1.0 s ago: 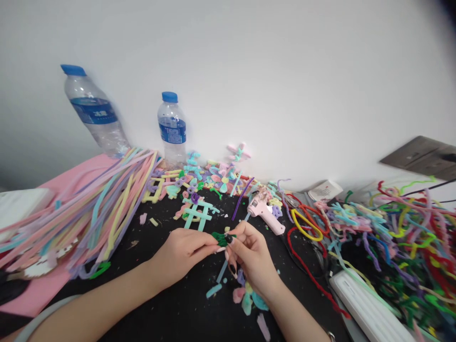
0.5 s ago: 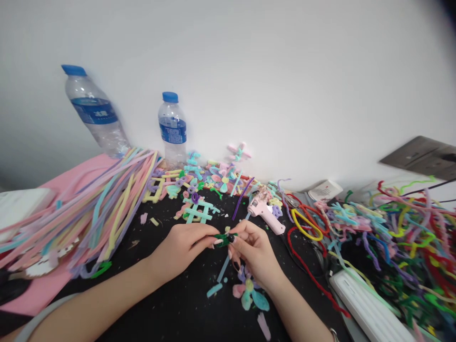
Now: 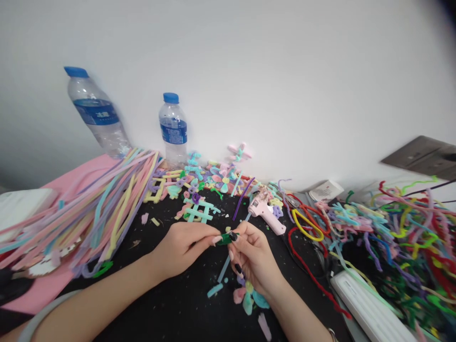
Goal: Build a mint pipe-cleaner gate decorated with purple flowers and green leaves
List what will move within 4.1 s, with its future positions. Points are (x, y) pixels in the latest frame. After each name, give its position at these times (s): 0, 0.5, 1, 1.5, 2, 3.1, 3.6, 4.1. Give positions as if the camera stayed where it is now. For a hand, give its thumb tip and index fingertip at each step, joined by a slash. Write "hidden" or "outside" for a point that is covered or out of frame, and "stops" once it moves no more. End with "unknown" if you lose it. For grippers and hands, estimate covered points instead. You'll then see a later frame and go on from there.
dark green pipe cleaner: (225, 238) (228, 235) (228, 232) (227, 231) (223, 236) (224, 235) (224, 241) (215, 246)
left hand: (214, 236)/(221, 238) (223, 237)/(213, 256) (223, 237)/(220, 247) (223, 235)/(216, 249) (219, 228)/(211, 243) (222, 242)/(218, 233) (218, 240)/(223, 242) (224, 237)/(215, 247)
right hand: (233, 234)/(238, 240) (224, 244)/(229, 240) (229, 235)/(230, 233) (232, 234)/(231, 230) (232, 234)/(235, 244) (232, 236)/(231, 254) (230, 238)/(228, 251) (232, 244)/(226, 253)

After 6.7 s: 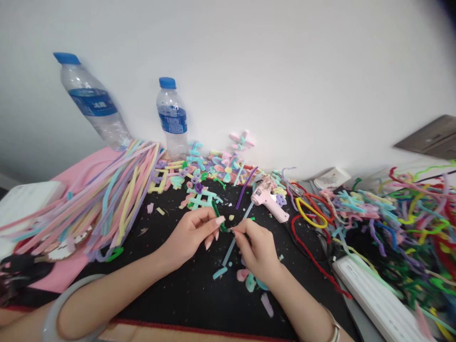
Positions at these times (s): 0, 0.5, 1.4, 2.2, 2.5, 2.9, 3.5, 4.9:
dark green pipe cleaner: (222, 224) (225, 220) (223, 235) (227, 232) (228, 232) (229, 228) (226, 223) (239, 215)
left hand: (224, 218)/(215, 234) (222, 215)/(219, 227) (226, 226)/(213, 236) (227, 225)/(223, 235) (223, 220)/(221, 228) (225, 221)/(221, 231) (220, 223)/(218, 226) (216, 209)/(218, 218)
right hand: (236, 230)/(235, 240) (238, 227)/(236, 236) (230, 234)/(226, 238) (231, 232)/(231, 238) (236, 226)/(236, 234) (231, 226)/(233, 235) (237, 222)/(234, 225) (266, 201)/(265, 208)

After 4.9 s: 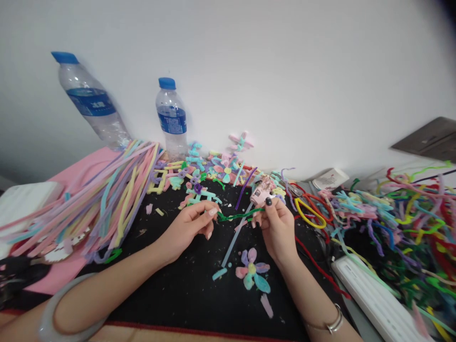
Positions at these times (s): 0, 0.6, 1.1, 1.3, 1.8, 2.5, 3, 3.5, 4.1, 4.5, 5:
dark green pipe cleaner: (239, 216) (248, 225) (242, 226) (242, 228) (245, 230) (243, 222) (245, 219) (251, 216) (250, 222) (253, 218) (257, 226)
left hand: (216, 210)/(218, 218) (226, 228)/(222, 245) (228, 232)/(227, 249) (229, 235)/(223, 250) (231, 235)/(214, 253) (224, 221)/(218, 241) (230, 234)/(223, 248) (223, 231)/(226, 243) (222, 218)/(222, 223) (221, 217)/(211, 236) (223, 228)/(217, 244)
right hand: (266, 201)/(264, 209) (240, 220)/(245, 227) (244, 220)/(248, 228) (242, 222)/(247, 230) (240, 227)/(244, 234) (233, 227)/(228, 226) (238, 228)/(243, 238) (247, 221)/(246, 233) (242, 221)/(239, 237) (247, 218)/(244, 236) (236, 225)/(241, 246)

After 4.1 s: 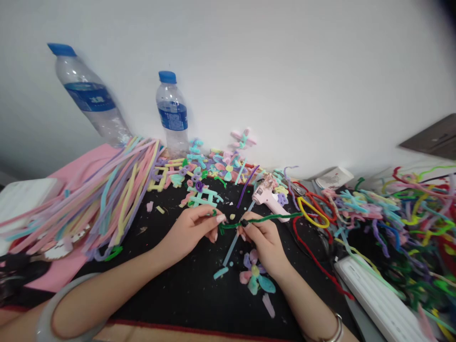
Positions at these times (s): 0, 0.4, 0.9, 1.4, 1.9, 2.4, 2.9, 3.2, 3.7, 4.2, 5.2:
dark green pipe cleaner: (253, 221) (256, 217) (260, 226) (263, 225) (265, 223) (265, 228) (255, 251) (258, 238) (259, 238) (250, 236) (255, 219)
left hand: (224, 217)/(224, 222) (222, 216)/(213, 235) (225, 227)/(219, 243) (222, 217)/(214, 238) (224, 223)/(225, 215) (226, 231)/(230, 235) (224, 231)/(224, 240) (227, 245)/(225, 256) (228, 227)/(226, 235) (233, 268)/(218, 275) (231, 240)/(227, 251)
right hand: (245, 220)/(241, 237) (250, 217)/(247, 236) (238, 224)/(243, 245) (247, 217)/(248, 240) (250, 215)/(247, 236) (242, 219)/(239, 237) (232, 233)/(225, 248) (236, 229)/(236, 243) (240, 228)/(239, 241) (231, 233)/(233, 244) (251, 213)/(249, 228)

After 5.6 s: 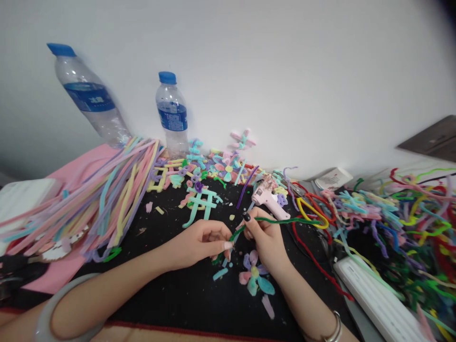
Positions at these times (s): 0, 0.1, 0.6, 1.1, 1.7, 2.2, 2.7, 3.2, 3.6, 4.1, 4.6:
dark green pipe cleaner: (255, 219) (254, 222) (295, 203) (270, 211) (260, 224) (253, 230) (251, 233) (243, 226) (241, 229) (247, 223) (245, 223)
left hand: (234, 244)/(228, 250) (236, 247)/(226, 255) (238, 272)/(223, 284) (226, 229)/(231, 224) (225, 227)/(222, 238) (214, 213)/(200, 229) (224, 216)/(228, 220) (233, 234)/(223, 240) (230, 241)/(221, 248) (232, 240)/(232, 229) (226, 230)/(233, 233)
right hand: (246, 215)/(248, 227) (243, 217)/(245, 231) (285, 196)/(284, 213) (265, 205)/(267, 221) (243, 217)/(241, 231) (241, 223)/(239, 242) (236, 225)/(234, 246) (233, 228)/(237, 248) (230, 233)/(233, 247) (240, 221)/(241, 231) (238, 219)/(240, 223)

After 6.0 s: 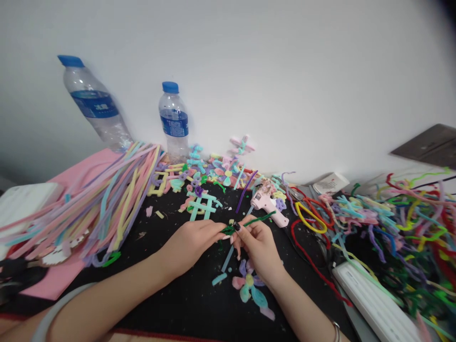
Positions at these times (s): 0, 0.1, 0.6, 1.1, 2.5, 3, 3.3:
dark green pipe cleaner: (242, 226) (242, 226) (241, 231) (236, 236) (230, 232) (225, 231) (227, 225)
left hand: (224, 235)/(226, 234) (225, 236)/(221, 241) (225, 239)/(227, 241) (230, 256)/(229, 240) (223, 229)/(226, 227) (220, 219)/(220, 224) (227, 229)/(229, 221)
right hand: (237, 223)/(238, 229) (237, 223)/(239, 228) (228, 233)/(231, 241) (239, 230)/(234, 231) (232, 231)/(232, 235) (232, 233)/(229, 246) (235, 230)/(233, 241)

